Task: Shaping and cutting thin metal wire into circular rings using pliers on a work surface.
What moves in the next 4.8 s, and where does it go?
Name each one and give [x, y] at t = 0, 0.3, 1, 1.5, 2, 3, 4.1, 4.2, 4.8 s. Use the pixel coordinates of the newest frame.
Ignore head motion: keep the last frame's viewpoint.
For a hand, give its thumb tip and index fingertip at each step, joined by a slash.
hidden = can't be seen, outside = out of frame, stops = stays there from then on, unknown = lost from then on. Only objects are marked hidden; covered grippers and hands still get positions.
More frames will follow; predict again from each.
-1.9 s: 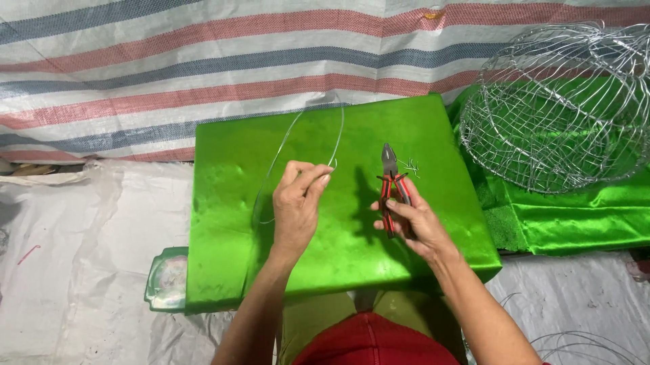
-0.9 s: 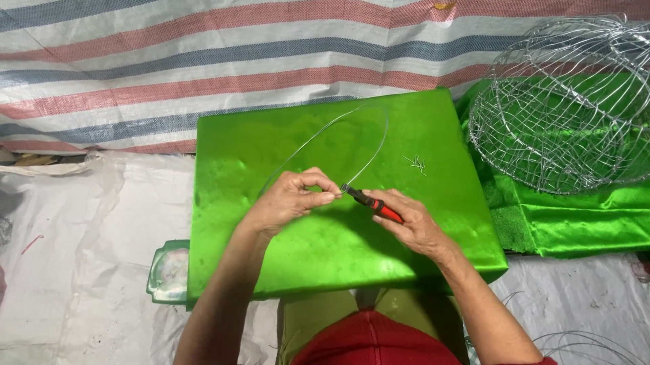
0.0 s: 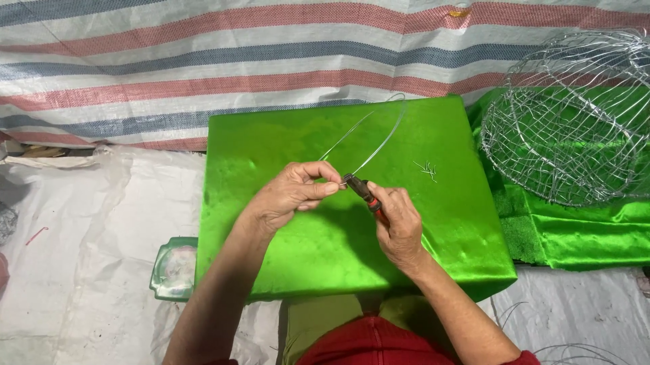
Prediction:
red and black pliers: [370, 199] [374, 184] [389, 191] [415, 212] stops
thin metal wire loop: [350, 150] [342, 141] [353, 133] [347, 133] [346, 137] [355, 153] [351, 145] [353, 142] [361, 140]
left hand: [336, 188]/[341, 184] [342, 173]/[349, 166] [349, 166]/[354, 145] [384, 176]/[389, 169] [395, 179]/[395, 171] [397, 187]/[403, 181] [394, 188]/[395, 184] stops
right hand: [376, 204]/[372, 186] [373, 205]/[373, 173] [391, 215]/[387, 193] [396, 196]/[393, 190] [383, 201]/[388, 200] [387, 205]/[391, 209] [402, 189]/[405, 186] [403, 190]/[406, 188] [406, 199]/[408, 196]

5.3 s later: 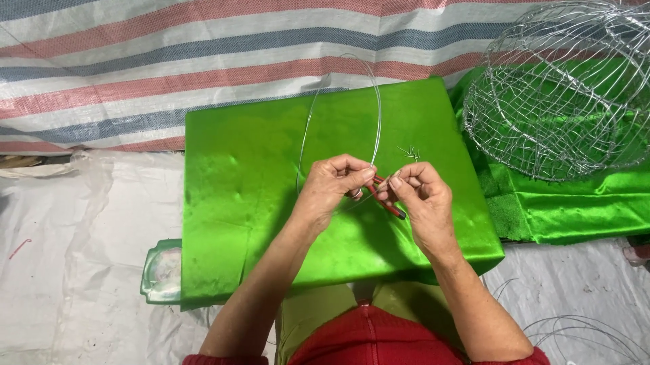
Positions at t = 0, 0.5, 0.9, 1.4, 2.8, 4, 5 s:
thin metal wire loop: [339, 134] [349, 151] [349, 151] [356, 147] [349, 152] [347, 153] [355, 169]
left hand: [373, 170]/[372, 165] [385, 194]/[384, 186] [386, 196]/[384, 194] [378, 195]/[379, 189] [380, 194]/[385, 194] [373, 191]/[383, 202] [382, 233]/[387, 232]
right hand: [394, 179]/[397, 176] [383, 182]/[388, 177] [382, 181]/[390, 173] [382, 181]/[392, 178] [383, 184]/[412, 152] [402, 173]/[398, 179] [399, 187]/[402, 178]

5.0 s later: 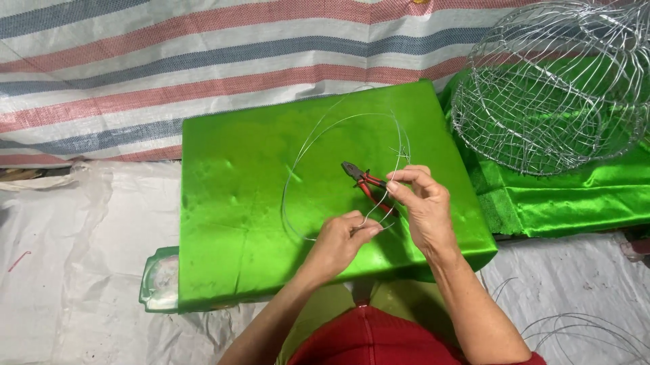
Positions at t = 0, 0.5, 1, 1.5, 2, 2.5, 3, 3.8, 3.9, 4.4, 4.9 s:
thin metal wire loop: [346, 167] [350, 169] [349, 159] [330, 175] [313, 189] [291, 224] [300, 214] [311, 190] [314, 193] [320, 217] [331, 223]
left hand: [374, 229]/[380, 228] [360, 232]/[367, 231] [293, 207]/[305, 200] [329, 232]/[340, 232] [321, 234]/[329, 236] [333, 258]/[346, 256] [323, 237]/[332, 238] [297, 197]/[312, 201] [291, 197]/[307, 199] [259, 149]/[266, 156] [252, 163]/[258, 166]
right hand: [389, 183]/[392, 175] [428, 180]/[429, 177] [378, 201]/[383, 194] [322, 226]/[330, 222] [370, 211]/[364, 208] [359, 251]/[353, 255] [446, 166]/[436, 166] [441, 174]/[433, 174] [448, 161]/[440, 156] [411, 154]/[399, 160] [418, 180]/[395, 165]

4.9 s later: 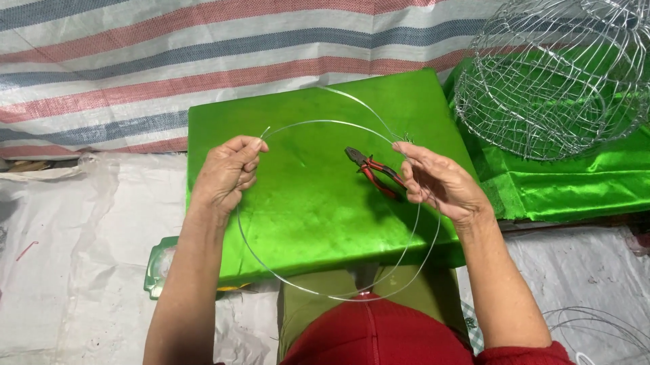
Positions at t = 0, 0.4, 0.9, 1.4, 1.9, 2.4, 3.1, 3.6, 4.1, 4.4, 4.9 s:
thin metal wire loop: [335, 203] [334, 192] [348, 200] [363, 215] [366, 229] [374, 234] [365, 238] [361, 238] [354, 241] [351, 242] [359, 244]
left hand: [258, 143]/[264, 145] [248, 152]/[256, 153] [269, 171]/[278, 172] [291, 180]/[299, 183] [299, 185]/[307, 188] [304, 186]/[309, 192] [313, 202]/[314, 211] [313, 195]/[315, 202] [328, 204]/[335, 208] [324, 206]/[332, 204] [332, 224]/[333, 226]
right hand: [422, 161]/[399, 146] [434, 161]/[413, 177] [441, 162]/[431, 179] [439, 165]/[429, 148] [421, 172]/[407, 158] [420, 170]/[401, 165] [405, 187]/[401, 180] [402, 182]/[391, 178] [386, 197]/[371, 193] [383, 192]/[371, 185] [392, 208]/[379, 209]

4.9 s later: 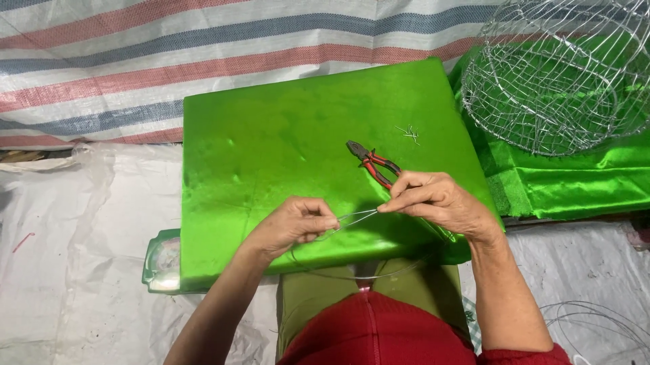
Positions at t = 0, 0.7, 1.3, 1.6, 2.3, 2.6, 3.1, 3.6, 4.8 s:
thin metal wire loop: [361, 243] [352, 250] [346, 226] [358, 221] [358, 235] [357, 238] [354, 236] [348, 237] [324, 251]
left hand: [333, 222]/[334, 225] [332, 208]/[329, 214] [291, 168]/[297, 170] [289, 164]/[291, 164] [322, 174]/[331, 193] [327, 193]/[329, 197] [329, 195]/[319, 197] [329, 213]/[323, 218] [315, 198]/[314, 197]
right hand: [396, 207]/[383, 208] [384, 204]/[369, 203] [398, 195]/[378, 185] [418, 163]/[405, 158] [370, 183]/[359, 186] [367, 183]/[356, 188] [366, 188]/[358, 194] [370, 192]/[360, 196] [357, 193]/[356, 202]

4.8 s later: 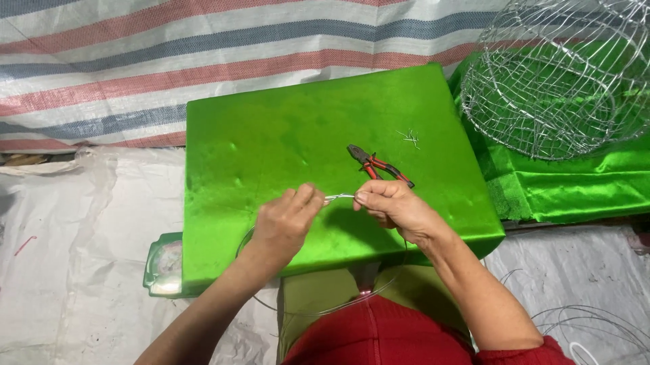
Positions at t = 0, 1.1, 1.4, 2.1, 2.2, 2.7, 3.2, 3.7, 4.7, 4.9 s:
red and black pliers: [374, 165] [374, 165] [374, 165] [404, 141] [442, 130] [358, 202] [346, 188] [347, 193] [338, 218] [340, 218]
thin metal wire loop: [325, 253] [345, 242] [335, 240] [339, 173] [330, 169] [347, 170] [391, 227] [391, 234] [345, 223] [359, 212]
left hand: [316, 201]/[315, 200] [326, 190]/[332, 204] [300, 194]/[311, 211] [256, 175]/[277, 183] [257, 176]/[277, 175] [278, 173]/[292, 168] [298, 185]/[315, 193] [308, 186]/[323, 199] [312, 189]/[304, 180] [308, 187]/[303, 177]
right hand: [358, 196]/[357, 205] [349, 186]/[341, 183] [392, 155]/[396, 128] [417, 147]/[414, 145] [443, 147]/[447, 138] [364, 225]/[348, 205] [349, 208]/[338, 192] [350, 212]/[344, 192] [343, 247]/[338, 240] [343, 239]/[334, 222]

